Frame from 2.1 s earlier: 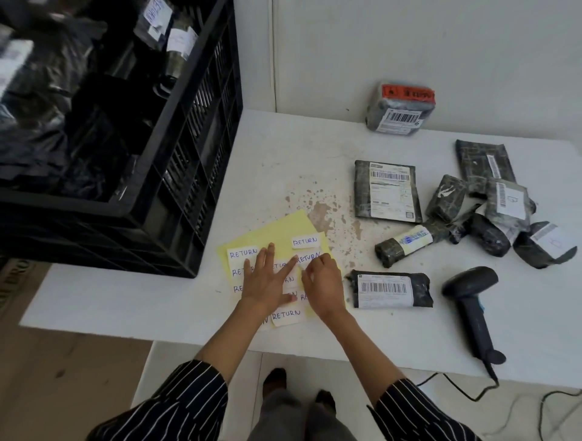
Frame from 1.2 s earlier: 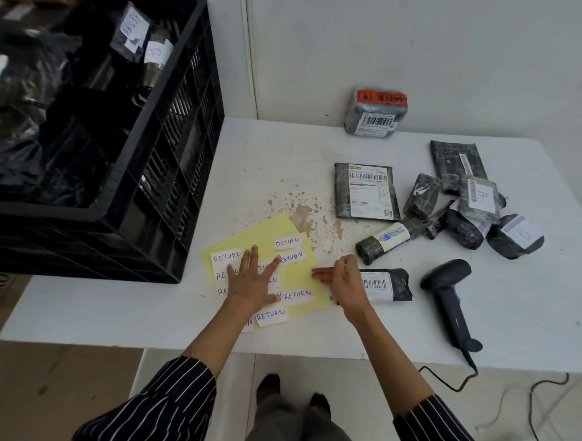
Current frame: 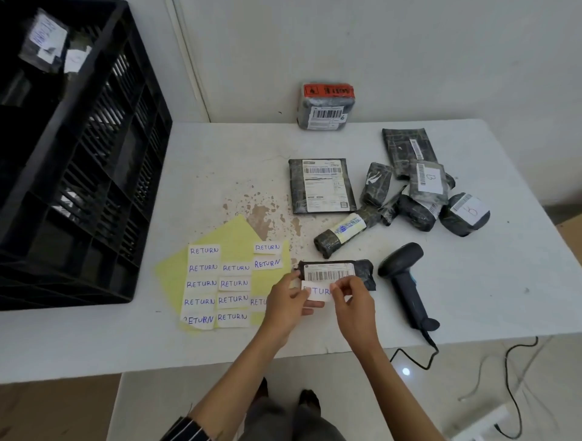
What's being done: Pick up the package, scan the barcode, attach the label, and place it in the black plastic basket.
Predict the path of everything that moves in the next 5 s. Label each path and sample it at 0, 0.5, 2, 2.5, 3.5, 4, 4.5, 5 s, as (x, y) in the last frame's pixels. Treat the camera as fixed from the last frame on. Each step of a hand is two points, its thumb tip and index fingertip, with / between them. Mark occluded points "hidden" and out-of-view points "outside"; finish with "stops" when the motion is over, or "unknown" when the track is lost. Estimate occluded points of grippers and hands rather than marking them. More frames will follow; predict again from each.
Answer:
small black oblong package with barcode: (336, 274) (329, 276) (333, 284) (311, 258) (36, 14) (87, 40) (85, 44) (85, 44)
white RETURN label: (319, 291) (327, 274) (328, 285) (304, 249) (39, 3) (92, 39) (88, 35) hidden
left hand: (306, 288)/(308, 277) (309, 265)/(309, 268) (310, 265)/(312, 269) (269, 216)/(269, 219) (16, 9)/outside (64, 20)/(63, 19) (242, 110)/(241, 118) (304, 193)/(290, 196)
right hand: (334, 284)/(335, 291) (343, 268)/(344, 272) (331, 287)/(348, 274) (330, 236)/(328, 251) (71, 85)/(78, 60) (74, 82)/(82, 57) (287, 162)/(288, 167) (330, 190)/(349, 184)

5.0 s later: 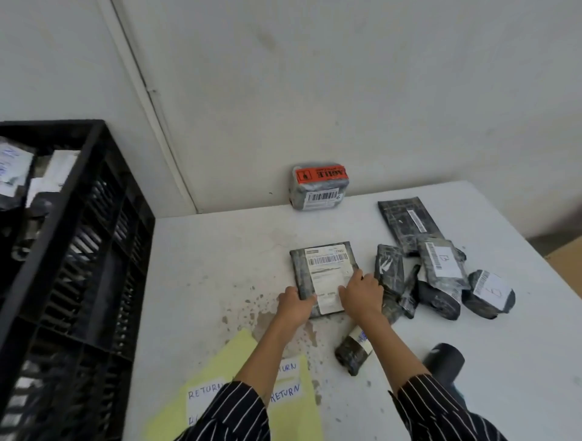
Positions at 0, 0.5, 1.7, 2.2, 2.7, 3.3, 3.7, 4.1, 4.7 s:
flat square package with large shipping label: (326, 276) (320, 294) (338, 374) (334, 369) (346, 381) (390, 440) stops
black handheld barcode scanner: (445, 371) (445, 371) (420, 429) outside (435, 425) (466, 378) (479, 393) stops
left hand: (313, 291)/(296, 292) (301, 319)/(292, 312) (321, 413)/(307, 389) (315, 406)/(302, 383) (326, 417)/(314, 393) outside outside/(301, 411) outside/(284, 400) outside/(285, 400)
right hand: (341, 283)/(359, 272) (340, 300)/(357, 280) outside outside outside (463, 404)/(483, 389) outside/(350, 440) outside outside

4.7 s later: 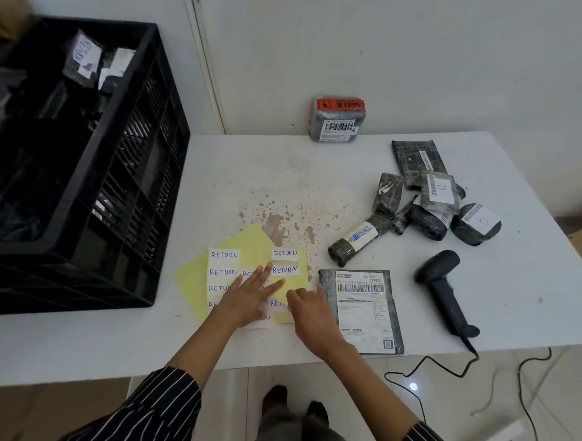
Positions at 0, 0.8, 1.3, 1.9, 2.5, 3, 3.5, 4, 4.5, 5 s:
flat square package with large shipping label: (361, 310) (361, 310) (361, 310) (361, 310) (354, 309) (355, 311) (357, 318) (344, 299) (264, 213) (73, 36)
white RETURN label: (279, 303) (275, 311) (277, 328) (359, 316) (355, 314) (358, 315) (356, 321) (342, 304) (261, 216) (63, 37)
left hand: (265, 311)/(282, 274) (266, 313)/(284, 275) (262, 314)/(284, 274) (311, 310)/(323, 281) (328, 355)/(350, 330) (349, 382)/(342, 317) (356, 320)/(314, 297) (314, 282)/(303, 283) (218, 201)/(204, 179) (31, 40)/(2, 19)
right hand: (301, 306)/(292, 306) (296, 313)/(288, 317) (290, 319)/(291, 322) (365, 313)/(372, 311) (356, 307)/(378, 288) (370, 318)/(382, 293) (368, 314)/(393, 315) (382, 293)/(384, 294) (310, 207)/(301, 204) (127, 49)/(129, 41)

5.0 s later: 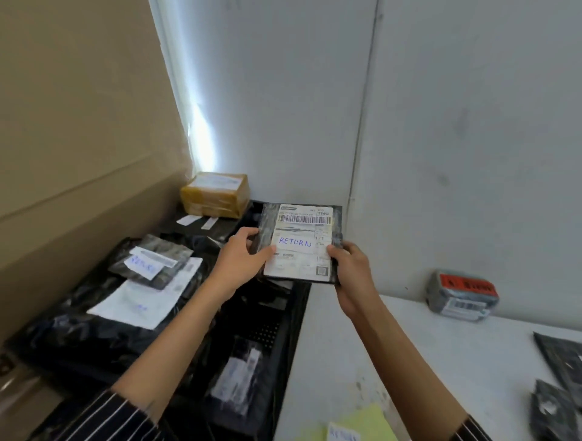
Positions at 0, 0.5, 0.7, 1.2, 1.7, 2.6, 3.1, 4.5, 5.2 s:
flat square package with large shipping label: (300, 242) (282, 221) (283, 226) (279, 224) (280, 230) stops
white RETURN label: (295, 242) (278, 217) (278, 225) stops
left hand: (276, 243)/(259, 225) (275, 238)/(266, 214) (273, 246)/(263, 217) (310, 227)/(303, 211) (468, 339)/(455, 340) outside outside outside outside
right hand: (329, 251)/(328, 242) (302, 219)/(311, 221) (288, 229)/(300, 216) (323, 234)/(324, 230) (523, 380)/(518, 381) outside outside outside outside

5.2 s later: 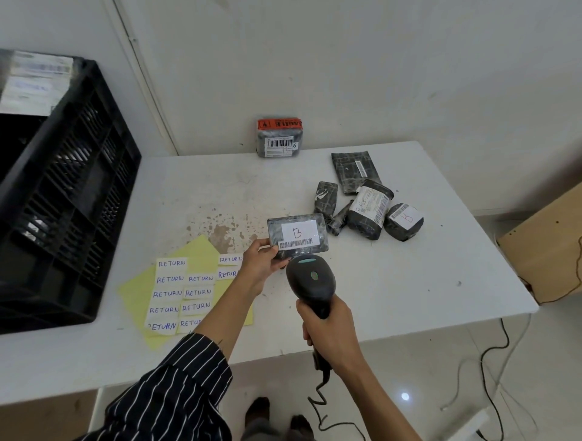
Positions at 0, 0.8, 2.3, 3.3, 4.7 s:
small flat gray package marked B: (297, 235) (297, 277) (294, 296) stops
black handheld barcode scanner: (314, 293) (367, 279) stops
white RETURN label: (228, 274) (228, 274) (227, 277) (298, 291) (294, 290)
left hand: (277, 248)/(276, 242) (277, 287)/(277, 284) (226, 293)/(223, 255) (259, 288)/(259, 263) (295, 327)/(281, 300)
right hand: (300, 304)/(304, 310) (357, 290)/(371, 281) (248, 281)/(242, 277) (308, 291)/(312, 293) (314, 288)/(313, 273)

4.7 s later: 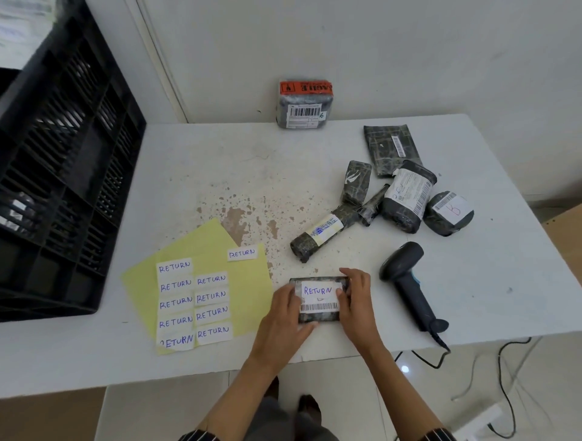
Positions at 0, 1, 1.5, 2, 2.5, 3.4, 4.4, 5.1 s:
small flat gray package marked B: (320, 298) (296, 283) (61, 217) outside outside outside hidden hidden
tube-shaped wrapped package: (324, 231) (324, 231) (324, 231) (324, 231) (324, 231) (324, 231) (328, 229) (325, 252)
white RETURN label: (318, 290) (291, 271) (30, 200) outside outside outside hidden hidden
left hand: (317, 331)/(303, 299) (259, 247)/(259, 242) (13, 194)/(3, 179) outside outside (25, 144)/(36, 133) (309, 247)/(310, 221) (305, 272)/(307, 250)
right hand: (340, 288)/(340, 271) (333, 264)/(329, 260) (163, 181)/(141, 175) outside outside (124, 148)/(124, 156) (351, 218)/(354, 220) (391, 292)/(404, 286)

